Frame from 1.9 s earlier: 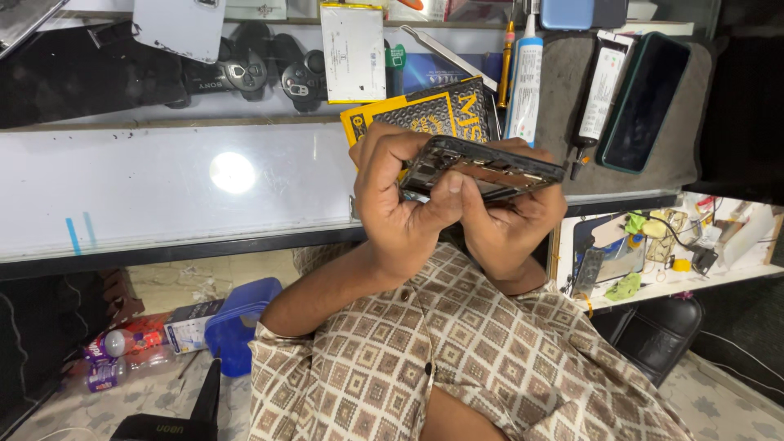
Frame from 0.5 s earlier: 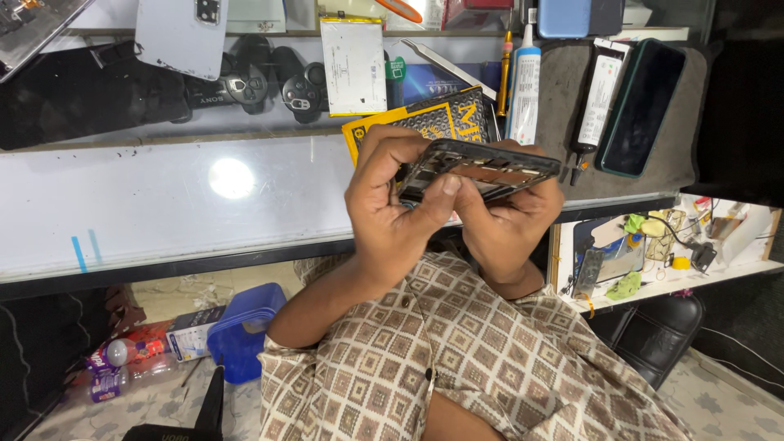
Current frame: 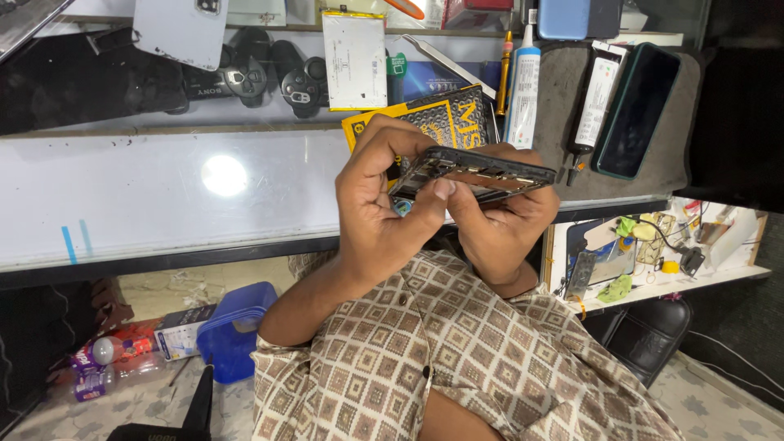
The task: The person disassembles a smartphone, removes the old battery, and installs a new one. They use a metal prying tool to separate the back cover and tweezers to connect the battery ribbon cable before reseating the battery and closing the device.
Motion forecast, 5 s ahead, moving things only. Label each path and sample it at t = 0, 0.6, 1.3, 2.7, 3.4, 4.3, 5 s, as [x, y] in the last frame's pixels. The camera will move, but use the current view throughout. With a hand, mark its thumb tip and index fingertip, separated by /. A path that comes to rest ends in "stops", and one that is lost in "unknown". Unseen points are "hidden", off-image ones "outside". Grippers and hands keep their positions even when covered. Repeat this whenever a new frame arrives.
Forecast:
opened smartphone: [473, 176] [480, 175] [490, 202] [480, 175] [478, 174] [484, 182] [486, 194]
left hand: [446, 183]/[430, 163] [461, 182]/[435, 164] [461, 205]/[456, 183] [444, 203]/[451, 207] [429, 203]/[446, 203] [435, 221]/[435, 221] [457, 202]/[442, 167]
right hand: [450, 184]/[476, 171] [464, 183]/[492, 165] [465, 195]/[498, 180] [463, 185]/[482, 167] [462, 186]/[477, 171] [447, 189]/[471, 174] [457, 196]/[489, 178]

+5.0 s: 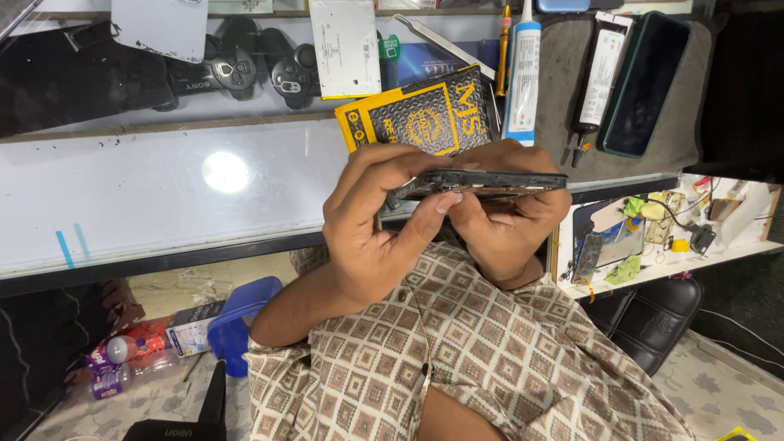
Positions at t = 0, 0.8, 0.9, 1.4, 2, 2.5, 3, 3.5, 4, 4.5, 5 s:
opened smartphone: [480, 185] [474, 183] [471, 186] [469, 163] [473, 164] [466, 176] [471, 155] [474, 161] [477, 145] [465, 141] [438, 149]
left hand: [450, 195]/[432, 159] [445, 189]/[418, 149] [443, 191]/[415, 151] [443, 175]/[412, 136] [446, 182]/[417, 116] [446, 182]/[408, 111] [438, 172]/[392, 94] [446, 171]/[399, 107] [434, 173]/[418, 142] [438, 160]/[399, 156] [412, 156]/[374, 167]
right hand: [451, 188]/[484, 167] [448, 189]/[473, 173] [446, 194]/[473, 175] [451, 171]/[477, 152] [452, 173]/[478, 154] [440, 180]/[468, 165] [445, 167]/[473, 145] [446, 169]/[472, 157] [465, 150]/[498, 128] [457, 164]/[487, 124] [429, 168]/[446, 132]

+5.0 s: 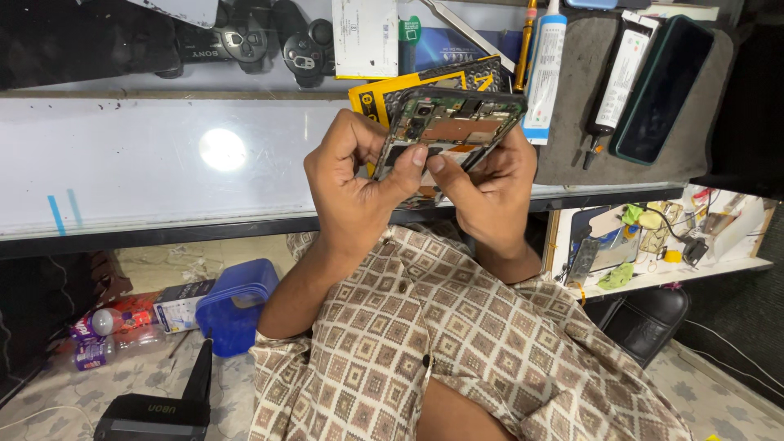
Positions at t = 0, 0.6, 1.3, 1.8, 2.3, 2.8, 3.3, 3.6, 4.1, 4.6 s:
opened smartphone: [448, 141] [394, 154] [426, 141] [386, 149] [230, 130] [253, 93] [268, 91] [287, 87] [310, 74] [306, 62]
silver phone battery with green tab: [365, 34] [365, 34] [365, 34] [365, 34] [365, 34] [365, 34] outside [472, 39] [401, 80] [316, 90]
left hand: [422, 145]/[381, 154] [379, 167]/[351, 164] [411, 184]/[392, 156] [371, 180]/[354, 171] [225, 139]/[213, 153] [248, 101]/[230, 109] [260, 97]/[240, 102] [280, 89]/[260, 94] [301, 80]/[276, 88] [302, 78]/[276, 88]
right hand: [437, 160]/[458, 124] [396, 190]/[413, 129] [409, 155]/[424, 130] [386, 176]/[397, 141] [461, 122]/[483, 85] [353, 37]/outside [459, 15]/outside [486, 66]/[498, 45] [411, 116]/[437, 87] [363, 121]/[391, 69]

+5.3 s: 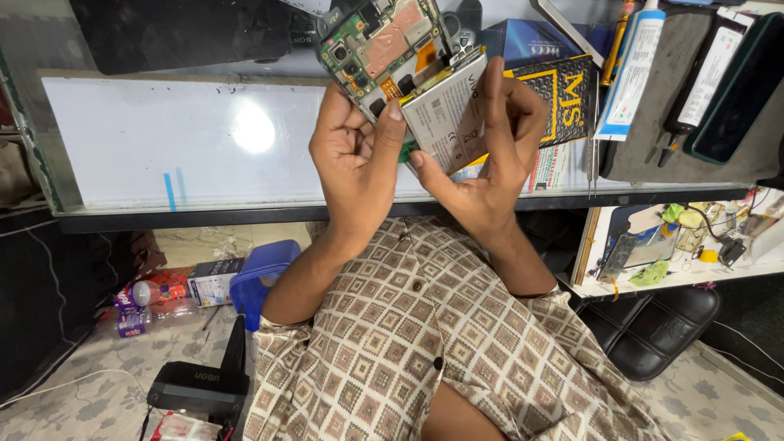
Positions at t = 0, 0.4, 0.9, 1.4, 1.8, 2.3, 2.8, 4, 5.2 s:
opened smartphone: [398, 76] [403, 91] [411, 91] [430, 100] [424, 101] [425, 109] [411, 107] [442, 149] [461, 156]
silver phone battery with green tab: [448, 116] [479, 125] [487, 128] [448, 130] [437, 131] [437, 142] [430, 141] [447, 178] [471, 177]
left hand: [397, 109]/[383, 78] [400, 110]/[391, 89] [405, 115]/[397, 85] [416, 145]/[416, 95] [416, 151]/[409, 101] [422, 227]/[412, 127] [405, 158]/[400, 108] [431, 168]/[429, 138] [449, 181]/[435, 158]
right hand: [413, 155]/[497, 69] [452, 174]/[519, 67] [457, 181]/[537, 60] [430, 159]/[486, 81] [409, 159]/[469, 77] [418, 166]/[477, 88] [448, 146]/[478, 76] [466, 164]/[475, 125] [480, 154]/[498, 112]

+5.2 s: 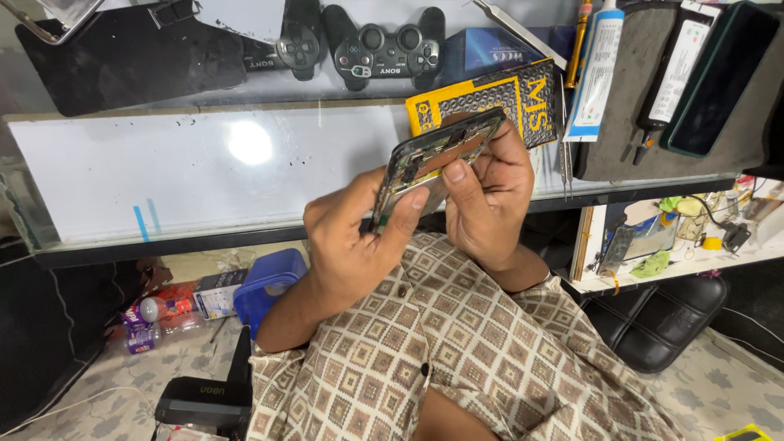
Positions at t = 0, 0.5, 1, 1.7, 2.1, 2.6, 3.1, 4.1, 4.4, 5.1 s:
opened smartphone: [431, 165] [435, 161] [440, 165] [437, 173] [430, 152] [469, 127] [458, 118] [429, 98] [395, 109] [409, 105]
silver phone battery with green tab: [429, 194] [432, 190] [440, 193] [435, 198] [434, 179] [456, 163] [447, 158] [443, 123] [410, 140] [417, 134]
left hand: [420, 191]/[405, 170] [419, 171]/[405, 169] [430, 176]/[407, 181] [420, 182]/[396, 192] [412, 163]/[396, 167] [425, 180]/[421, 130] [431, 187]/[412, 158] [442, 184]/[405, 132] [409, 157]/[379, 127] [413, 153]/[388, 116]
right hand: [451, 163]/[466, 119] [449, 164]/[463, 135] [450, 166]/[462, 131] [445, 177]/[458, 147] [435, 189]/[451, 147] [471, 163]/[486, 126] [441, 238]/[479, 131] [389, 195]/[412, 111] [426, 193]/[475, 102] [550, 178]/[577, 167]

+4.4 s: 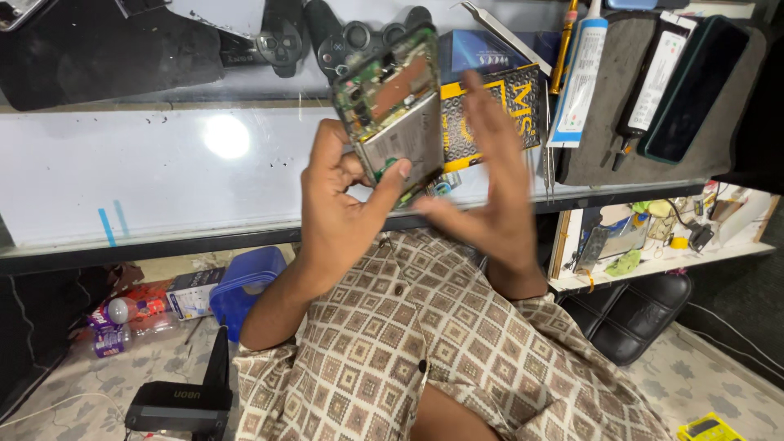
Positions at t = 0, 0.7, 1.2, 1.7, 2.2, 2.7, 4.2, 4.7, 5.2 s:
opened smartphone: [392, 116] [405, 113] [416, 101] [454, 104] [472, 90] [408, 93] [439, 137] [449, 135] [444, 130]
silver phone battery with green tab: [405, 147] [412, 141] [412, 131] [430, 141] [427, 133] [423, 124] [445, 124] [455, 122] [464, 119]
long straight metal tweezers: [546, 162] [546, 162] [542, 169] [653, 197] [533, 184] [486, 190] [528, 163] [541, 147] [554, 150]
left hand: [404, 164]/[376, 134] [409, 160]/[384, 123] [407, 151]/[387, 119] [425, 153]/[430, 107] [433, 149]/[442, 107] [430, 147]/[397, 123] [419, 137]/[435, 96] [434, 137]/[444, 118] [432, 130]/[447, 113]
right hand: [420, 199]/[470, 112] [535, 185]/[561, 175] [554, 206]/[564, 202] [596, 200]/[596, 199] [517, 175]/[517, 158] [432, 233]/[458, 175] [474, 138]/[505, 154] [486, 164]/[511, 150] [488, 156]/[497, 135]

